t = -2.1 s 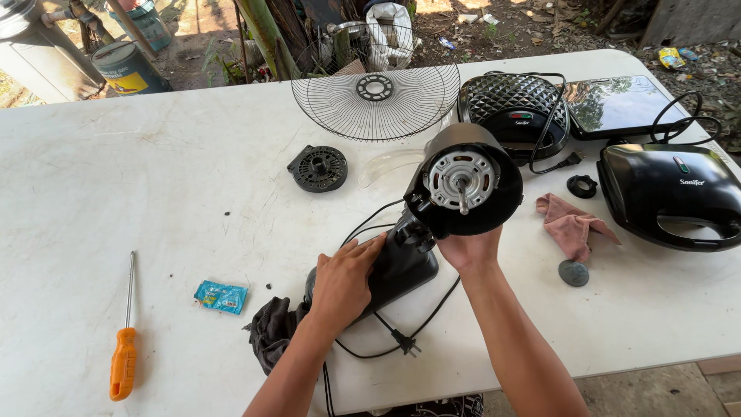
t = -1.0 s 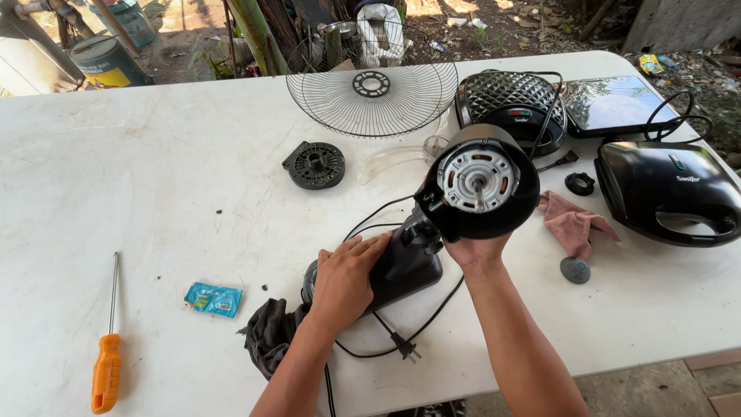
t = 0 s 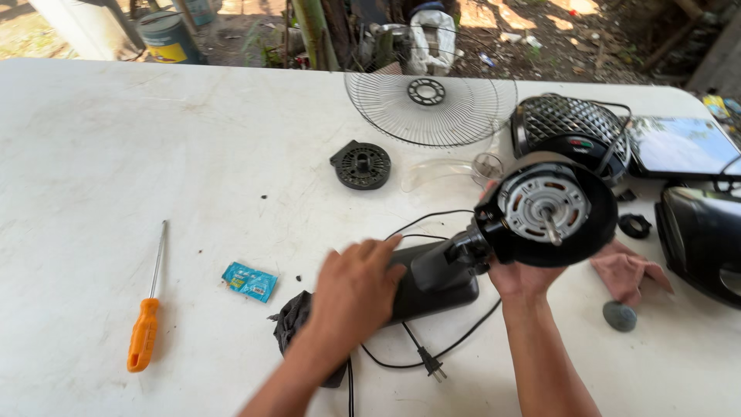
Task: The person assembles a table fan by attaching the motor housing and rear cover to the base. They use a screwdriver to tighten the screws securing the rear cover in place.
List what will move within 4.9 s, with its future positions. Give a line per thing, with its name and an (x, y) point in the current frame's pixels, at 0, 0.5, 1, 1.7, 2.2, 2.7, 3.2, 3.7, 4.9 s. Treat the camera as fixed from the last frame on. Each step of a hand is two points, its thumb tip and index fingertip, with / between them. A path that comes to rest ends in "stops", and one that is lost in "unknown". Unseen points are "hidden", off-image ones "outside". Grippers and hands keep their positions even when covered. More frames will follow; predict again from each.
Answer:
black table fan base with motor: (457, 255) (448, 256) (452, 256) (436, 291) (459, 298) (460, 295) (473, 300) (484, 305) (483, 302)
black cup-shaped motor housing: (546, 208) (534, 211) (527, 208) (544, 198) (541, 169) (552, 166) (567, 171) (587, 176) (580, 162)
round black vented motor cover: (362, 166) (362, 166) (370, 171) (534, 256) (575, 244) (588, 231) (582, 228) (565, 221) (565, 218)
left hand: (396, 271)/(394, 235) (334, 183)/(378, 144) (340, 197)/(369, 143) (492, 304)/(442, 199) (526, 294)/(504, 185) (538, 278)/(513, 178) (522, 275)/(513, 177) (523, 260)/(504, 171) (521, 257)/(501, 170)
right hand: (582, 218)/(534, 179) (584, 217)/(557, 191) (581, 221)/(564, 205) (581, 220)/(565, 199) (576, 225)/(560, 202) (583, 219)/(563, 200) (603, 236)/(581, 186) (582, 261)/(597, 179) (606, 263)/(599, 172)

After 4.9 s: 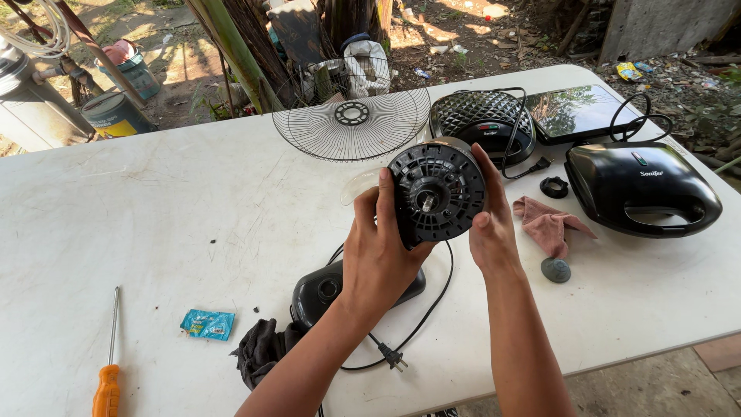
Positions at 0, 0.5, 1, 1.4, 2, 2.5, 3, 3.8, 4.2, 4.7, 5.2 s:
black table fan base with motor: (408, 285) (410, 286) (409, 285) (330, 288) (329, 284) (328, 286) (328, 285) (331, 287) (332, 288) stops
black cup-shaped motor housing: (452, 145) (450, 144) (449, 144) (438, 147) (431, 147) (434, 145) (438, 143) (420, 149) (411, 153) (409, 151) (416, 152)
left hand: (430, 237)/(378, 166) (439, 237)/(377, 165) (435, 246)/(383, 170) (435, 249)/(386, 181) (429, 247)/(370, 177) (429, 244)/(367, 173) (431, 245)/(370, 174) (435, 250)/(379, 172) stops
right hand: (484, 223)/(478, 149) (489, 220)/(479, 152) (489, 226)/(480, 152) (479, 226)/(484, 156) (482, 225)/(485, 158) (483, 221)/(487, 159) (477, 222)/(484, 158) (453, 236)/(481, 157) (461, 236)/(469, 168) (498, 215)/(475, 158) (478, 191)/(454, 184)

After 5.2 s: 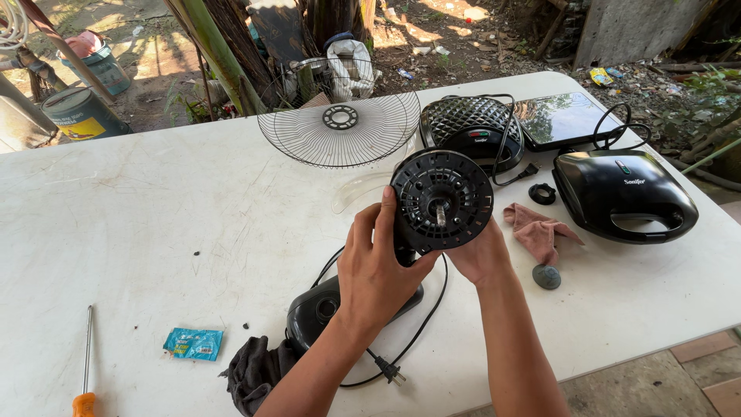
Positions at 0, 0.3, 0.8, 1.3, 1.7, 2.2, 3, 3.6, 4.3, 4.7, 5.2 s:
black table fan base with motor: (330, 303) (331, 303) (331, 304) (332, 303) (331, 306) (333, 305) (398, 245) (391, 271) (400, 267) (392, 260) (399, 242)
black cup-shaped motor housing: (412, 160) (419, 155) (409, 168) (410, 168) (397, 175) (404, 167) (411, 160) hidden hidden hidden hidden
round black vented motor cover: (441, 200) (446, 200) (443, 200) (443, 201) (443, 200) (445, 197) (454, 193) (458, 194) (451, 201) (451, 197) (449, 194)
orange-handled screwdriver: (85, 397) (85, 397) (85, 397) (85, 397) (85, 397) (85, 397) (85, 397) (70, 401) (353, 315) (389, 305) (408, 297)
left hand: (434, 247)/(384, 185) (440, 249)/(389, 188) (437, 246)/(387, 188) (437, 249)/(385, 189) (438, 251)/(384, 188) (446, 258)/(383, 186) (391, 269)/(345, 205) outside (357, 347)/(320, 334) (417, 342)/(385, 325) (450, 361)/(447, 275)
right hand: (474, 200)/(449, 193) (468, 197)/(450, 190) (485, 201)/(468, 199) (515, 209)/(501, 177) (458, 213)/(474, 177) (447, 216)/(466, 165) (447, 216)/(478, 176) (450, 220)/(474, 190) (441, 222)/(463, 182) (440, 220)/(463, 181) (437, 217)/(460, 187)

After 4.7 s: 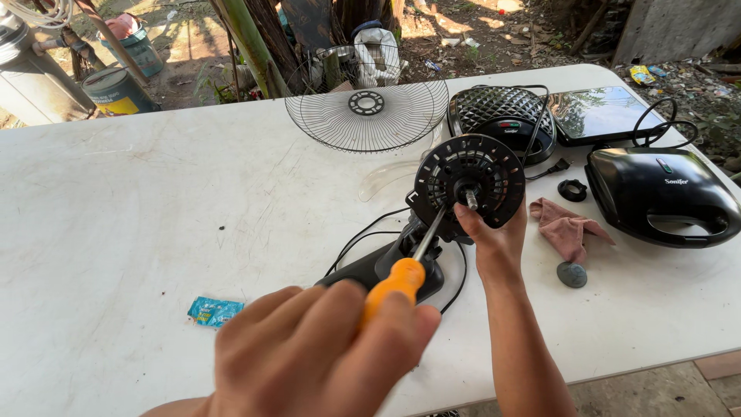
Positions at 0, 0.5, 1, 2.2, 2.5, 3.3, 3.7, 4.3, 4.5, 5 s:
black table fan base with motor: (408, 246) (415, 230) (421, 221) (318, 301) hidden hidden hidden (405, 253) (412, 260) (414, 274)
orange-handled screwdriver: (403, 280) (423, 270) (451, 284) (460, 280) hidden hidden hidden (353, 216) (383, 214) (389, 210)
left hand: (429, 315)/(399, 294) (463, 328)/(465, 240) (447, 351)/(492, 263) (517, 355)/(515, 278) (473, 317)/(453, 222) (398, 304)/(394, 228) (390, 326)/(392, 302) (348, 210)/(301, 206) (383, 219)/(340, 208) (400, 223)/(346, 209)

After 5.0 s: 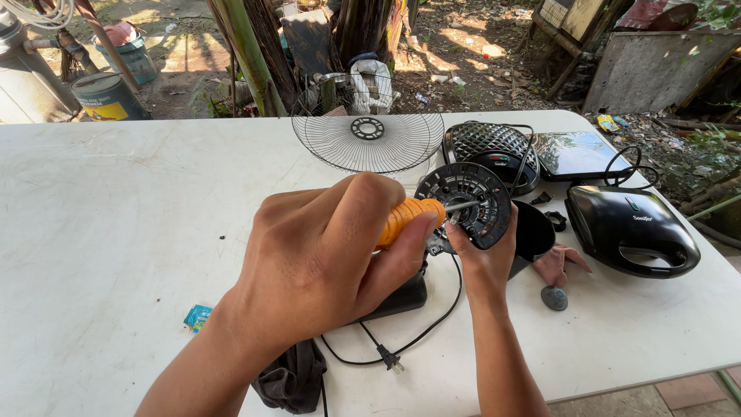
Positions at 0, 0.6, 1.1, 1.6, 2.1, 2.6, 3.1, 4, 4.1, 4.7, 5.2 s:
black table fan base with motor: (413, 284) (405, 244) hidden hidden hidden hidden hidden hidden hidden hidden (401, 245)
round black vented motor cover: (463, 207) (458, 208) (495, 224) hidden hidden hidden hidden (482, 193) (486, 197) (466, 183) (459, 209)
orange-handled screwdriver: (421, 213) (424, 258) hidden hidden hidden hidden hidden (470, 203) (479, 217) (467, 220) (411, 275)
left hand: (431, 223)/(390, 208) (429, 306)/(422, 278) (451, 273)/(463, 203) (491, 245)/(480, 193) (501, 243)/(499, 164) (515, 263)/(513, 194) (488, 259)/(512, 193) (501, 241)/(446, 192) (508, 237)/(454, 214) (461, 262)/(493, 240) (425, 312)/(379, 300)
right hand: (449, 225)/(482, 196) (448, 227)/(480, 197) (453, 230)/(486, 194) (448, 208)/(463, 186) (433, 219)/(457, 190) (436, 214)/(457, 186) (438, 212)/(458, 185) (446, 229)/(474, 203) (447, 231)/(482, 202) (445, 222)/(468, 207) (437, 229)/(479, 196)

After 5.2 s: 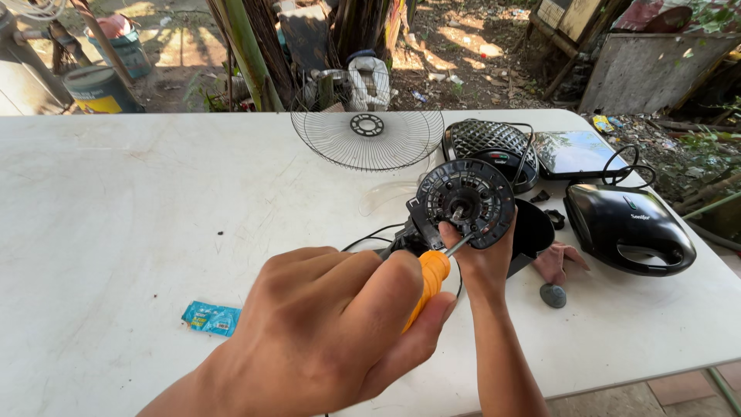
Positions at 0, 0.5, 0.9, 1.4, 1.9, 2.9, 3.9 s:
orange-handled screwdriver: (432, 268) (437, 251) (455, 277) (444, 275) (476, 267) (451, 281) (437, 267)
left hand: (445, 305)/(401, 292) (438, 297)/(407, 288) (462, 362)/(485, 273) (466, 301)/(480, 226) (445, 319)/(457, 239) (457, 331)/(510, 231) (459, 293)/(479, 249)
right hand: (443, 225)/(484, 193) (442, 225)/(487, 190) (441, 231)/(488, 203) (480, 213)/(487, 202) (443, 227)/(485, 194) stops

